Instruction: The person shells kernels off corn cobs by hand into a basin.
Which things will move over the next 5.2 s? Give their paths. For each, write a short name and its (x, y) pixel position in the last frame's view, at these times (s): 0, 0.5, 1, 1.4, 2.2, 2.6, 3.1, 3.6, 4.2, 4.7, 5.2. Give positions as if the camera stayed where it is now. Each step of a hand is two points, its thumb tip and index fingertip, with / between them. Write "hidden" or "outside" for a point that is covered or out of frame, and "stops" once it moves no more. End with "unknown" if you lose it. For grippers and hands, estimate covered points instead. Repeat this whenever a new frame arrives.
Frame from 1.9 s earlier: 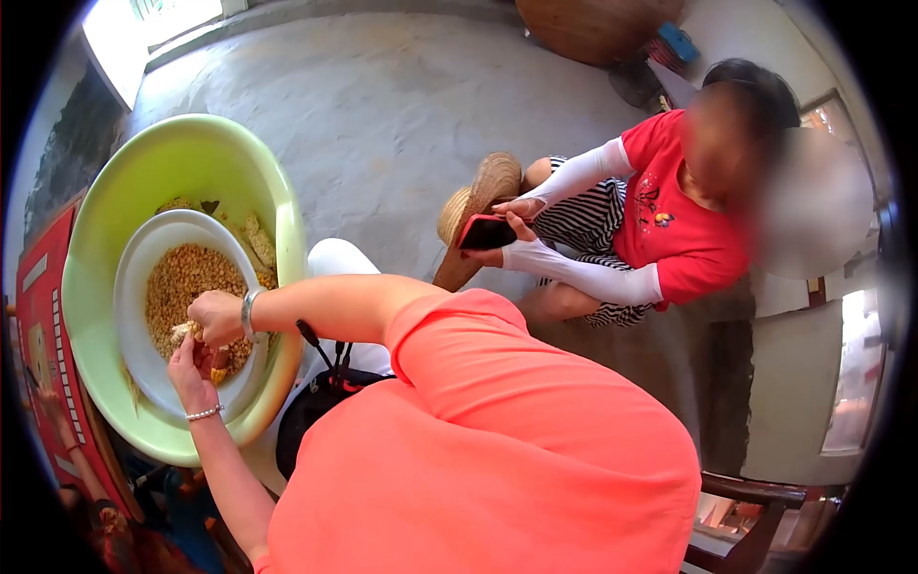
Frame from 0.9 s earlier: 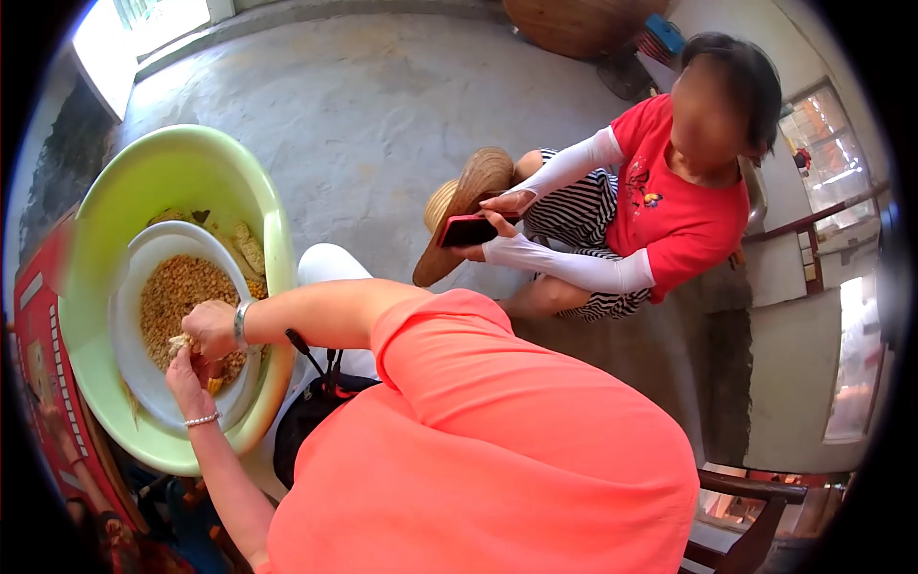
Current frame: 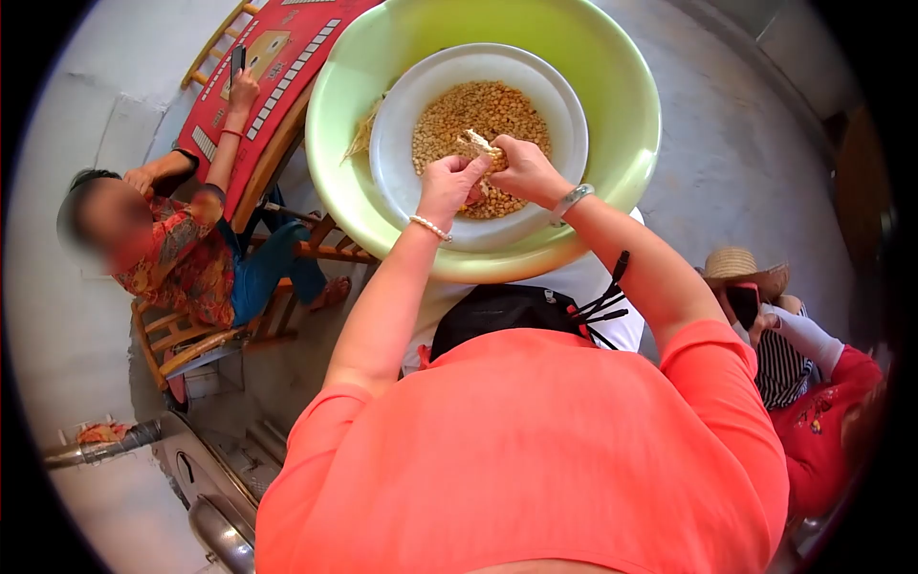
right hand: (492, 175)/(496, 158) (497, 175)/(501, 164) (502, 174)/(506, 165) (499, 179)/(503, 169) (505, 174)/(502, 162) (496, 178)/(497, 162) (495, 182)/(493, 168) (493, 187)/(494, 178) (488, 184)/(492, 169) (491, 182)/(498, 171) (479, 197)/(498, 181)

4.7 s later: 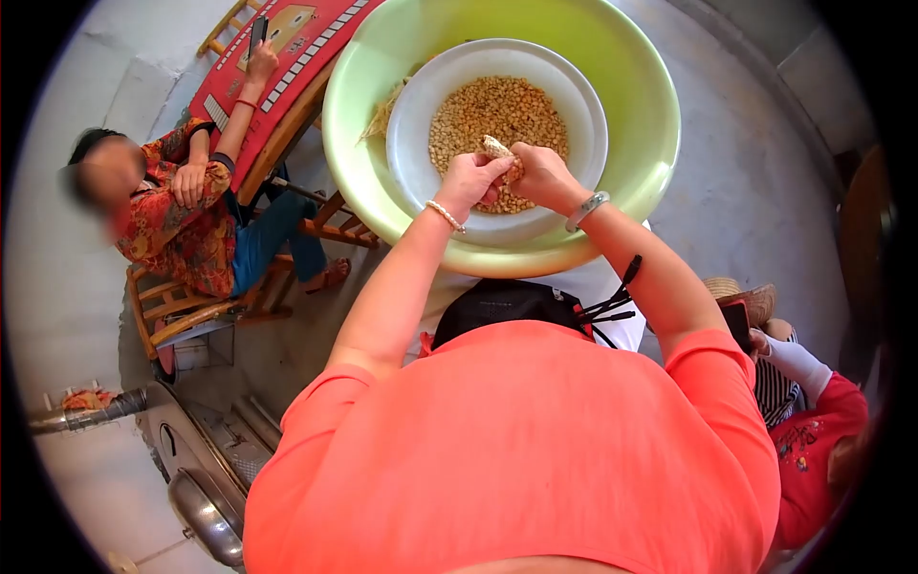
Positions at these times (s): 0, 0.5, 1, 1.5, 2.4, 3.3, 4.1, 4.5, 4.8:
left hand: (508, 159)/(506, 172) (504, 166)/(506, 176) (510, 164)/(507, 173) (507, 160)/(507, 168) (506, 157)/(505, 174) (495, 167)/(493, 156) (502, 187)/(500, 179) stops
right hand: (510, 177)/(517, 167) (497, 190)/(515, 177) (522, 175)/(526, 170) (525, 174)/(525, 170) (525, 175)/(521, 164) (501, 185)/(494, 159) (493, 174)/(501, 182) stops

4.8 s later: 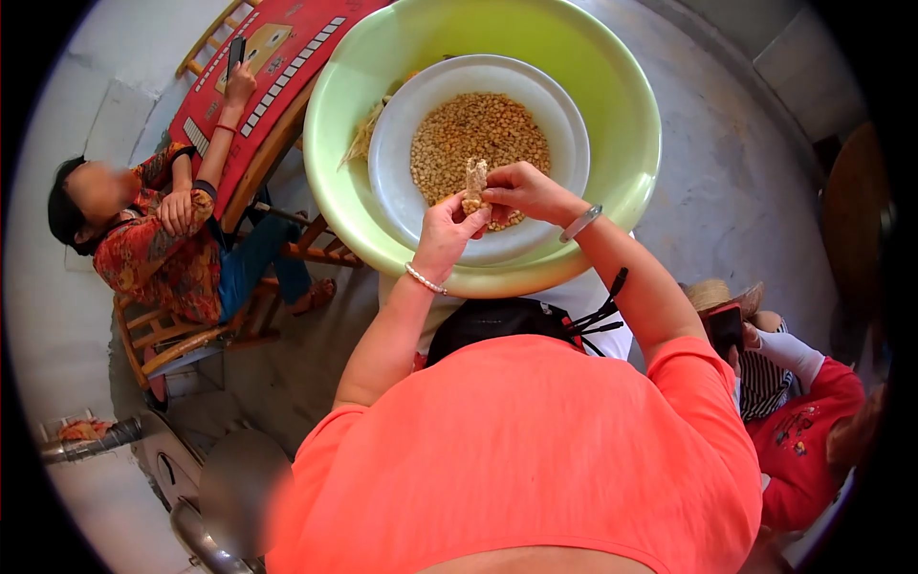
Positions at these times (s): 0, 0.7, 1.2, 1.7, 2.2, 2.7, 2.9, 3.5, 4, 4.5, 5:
left hand: (487, 209)/(489, 198) (469, 203)/(475, 192) (479, 207)/(477, 193) (489, 213)/(481, 196) (491, 215)/(485, 199) (501, 211)/(486, 191) (501, 212)/(491, 196) (470, 198)/(474, 190) stops
right hand: (483, 193)/(484, 203) (490, 202)/(486, 195) (486, 196)/(487, 197) (489, 198)/(495, 205) (495, 204)/(497, 212) (502, 198)/(502, 205) (502, 195)/(503, 204) (499, 197)/(487, 193) (489, 203)/(488, 201) (491, 201)/(489, 200) (488, 194)/(490, 194)

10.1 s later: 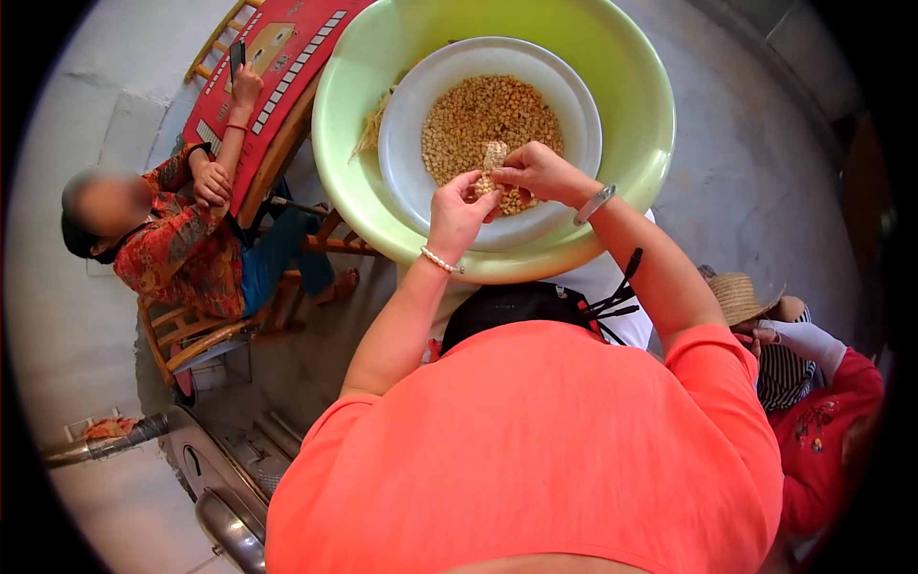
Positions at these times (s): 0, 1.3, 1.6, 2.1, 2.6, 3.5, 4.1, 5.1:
left hand: (498, 190)/(484, 173) (498, 192)/(494, 178) (499, 189)/(489, 176) (501, 188)/(492, 177) (501, 185)/(498, 183) (499, 180)/(497, 179) (499, 183)/(501, 185) (485, 171)/(496, 176)

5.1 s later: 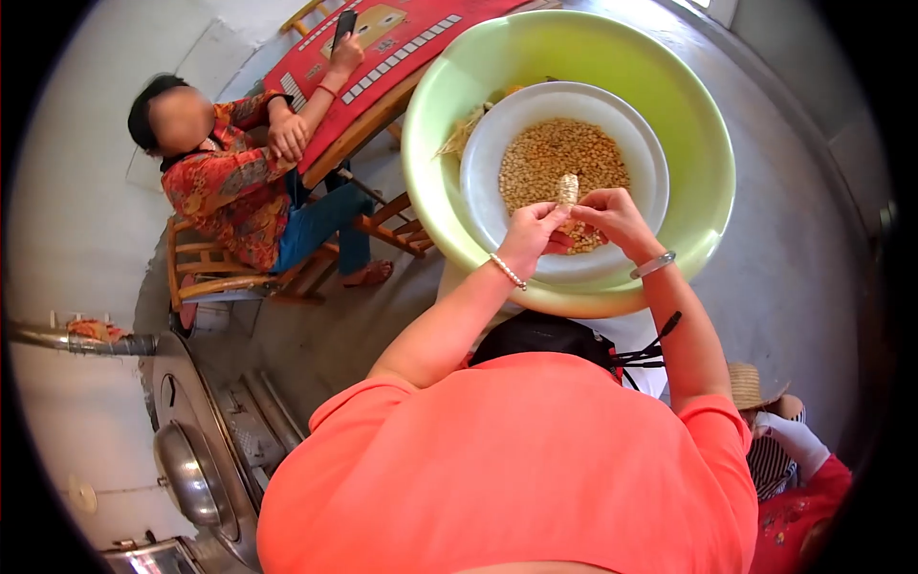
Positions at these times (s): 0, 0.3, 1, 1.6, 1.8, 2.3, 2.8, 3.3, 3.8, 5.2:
left hand: (564, 206)/(571, 213) (566, 207)/(571, 217) (562, 206)/(570, 208) (565, 208)/(572, 211) (564, 210)/(572, 212) (564, 209)/(574, 210) (560, 206)/(572, 209) (556, 200)/(566, 206) (567, 205)/(573, 207) (558, 173)/(576, 118)

